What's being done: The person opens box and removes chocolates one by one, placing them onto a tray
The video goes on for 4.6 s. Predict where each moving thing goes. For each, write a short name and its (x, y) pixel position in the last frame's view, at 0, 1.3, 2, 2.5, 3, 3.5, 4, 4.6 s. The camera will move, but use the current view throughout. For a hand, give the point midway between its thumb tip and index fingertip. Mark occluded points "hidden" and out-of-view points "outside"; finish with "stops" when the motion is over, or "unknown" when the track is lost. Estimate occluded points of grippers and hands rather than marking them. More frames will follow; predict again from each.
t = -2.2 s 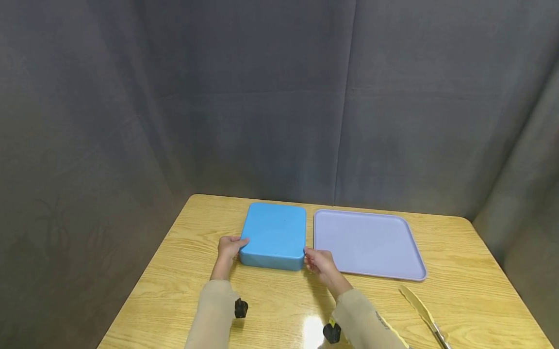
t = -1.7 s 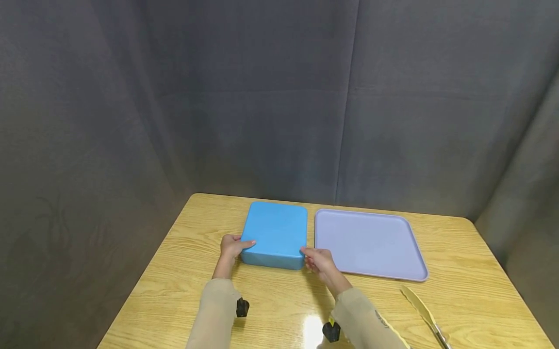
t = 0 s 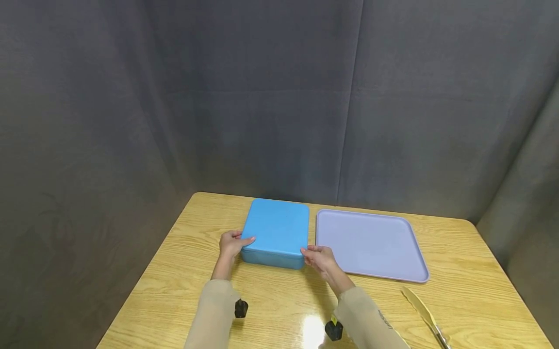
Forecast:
blue square box lid: (277, 226) (277, 233) (279, 243) (278, 249) (274, 259) (270, 269) (268, 279) (264, 295)
left hand: (251, 231) (252, 237) (251, 246) (251, 253) (247, 263) (242, 273) (239, 283) (234, 299)
right hand: (303, 244) (307, 245) (310, 252) (311, 259) (309, 268) (307, 278) (306, 288) (303, 301)

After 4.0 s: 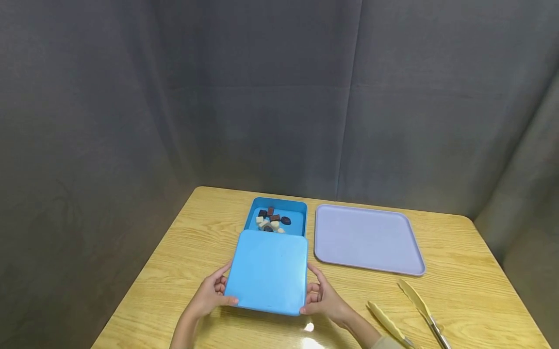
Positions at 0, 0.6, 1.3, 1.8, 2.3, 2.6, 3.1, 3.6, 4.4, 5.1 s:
blue square box lid: (267, 270) (264, 285) (262, 290) (263, 293) stops
left hand: (240, 273) (235, 289) (234, 291) (235, 294) (235, 297) (235, 299) stops
right hand: (304, 279) (301, 292) (299, 296) (300, 300) (299, 303) (298, 306) (296, 308) stops

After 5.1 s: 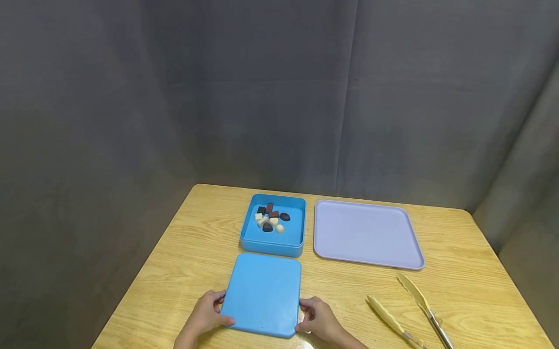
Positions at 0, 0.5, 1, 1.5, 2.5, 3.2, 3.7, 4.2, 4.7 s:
left hand: (235, 298) (233, 280) (238, 263) (246, 245) (252, 229) stops
right hand: (297, 306) (303, 299) (307, 292) (313, 287) (315, 273) (318, 274) (321, 277) (323, 278) (328, 279)

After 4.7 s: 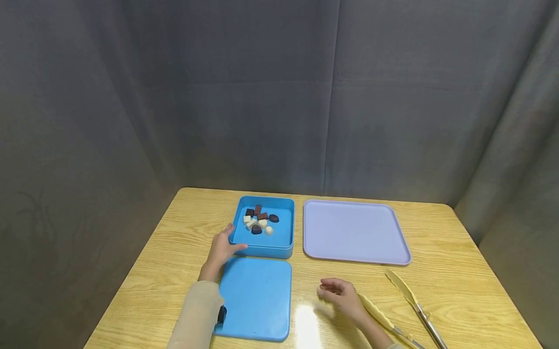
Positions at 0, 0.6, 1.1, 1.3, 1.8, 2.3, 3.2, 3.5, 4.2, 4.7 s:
right hand: (319, 279) (327, 282) (337, 282) (340, 281) (349, 286) (363, 289) (385, 303) (393, 308) (405, 321) (413, 327)

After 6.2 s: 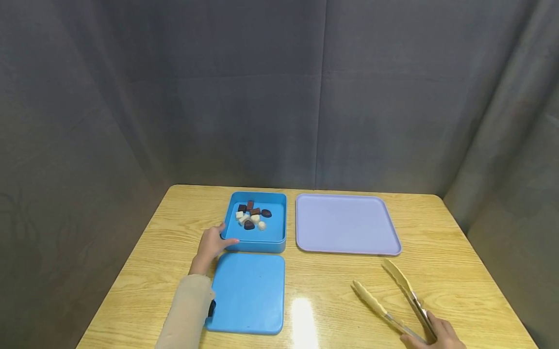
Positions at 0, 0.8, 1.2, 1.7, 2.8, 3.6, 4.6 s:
yellow-tipped metal tongs: (400, 304) (396, 299) (390, 296) (387, 287) (360, 269) (347, 264) (330, 252)
right hand: (409, 317) (408, 312) (400, 306) (398, 300) (371, 280) (360, 272) (342, 260)

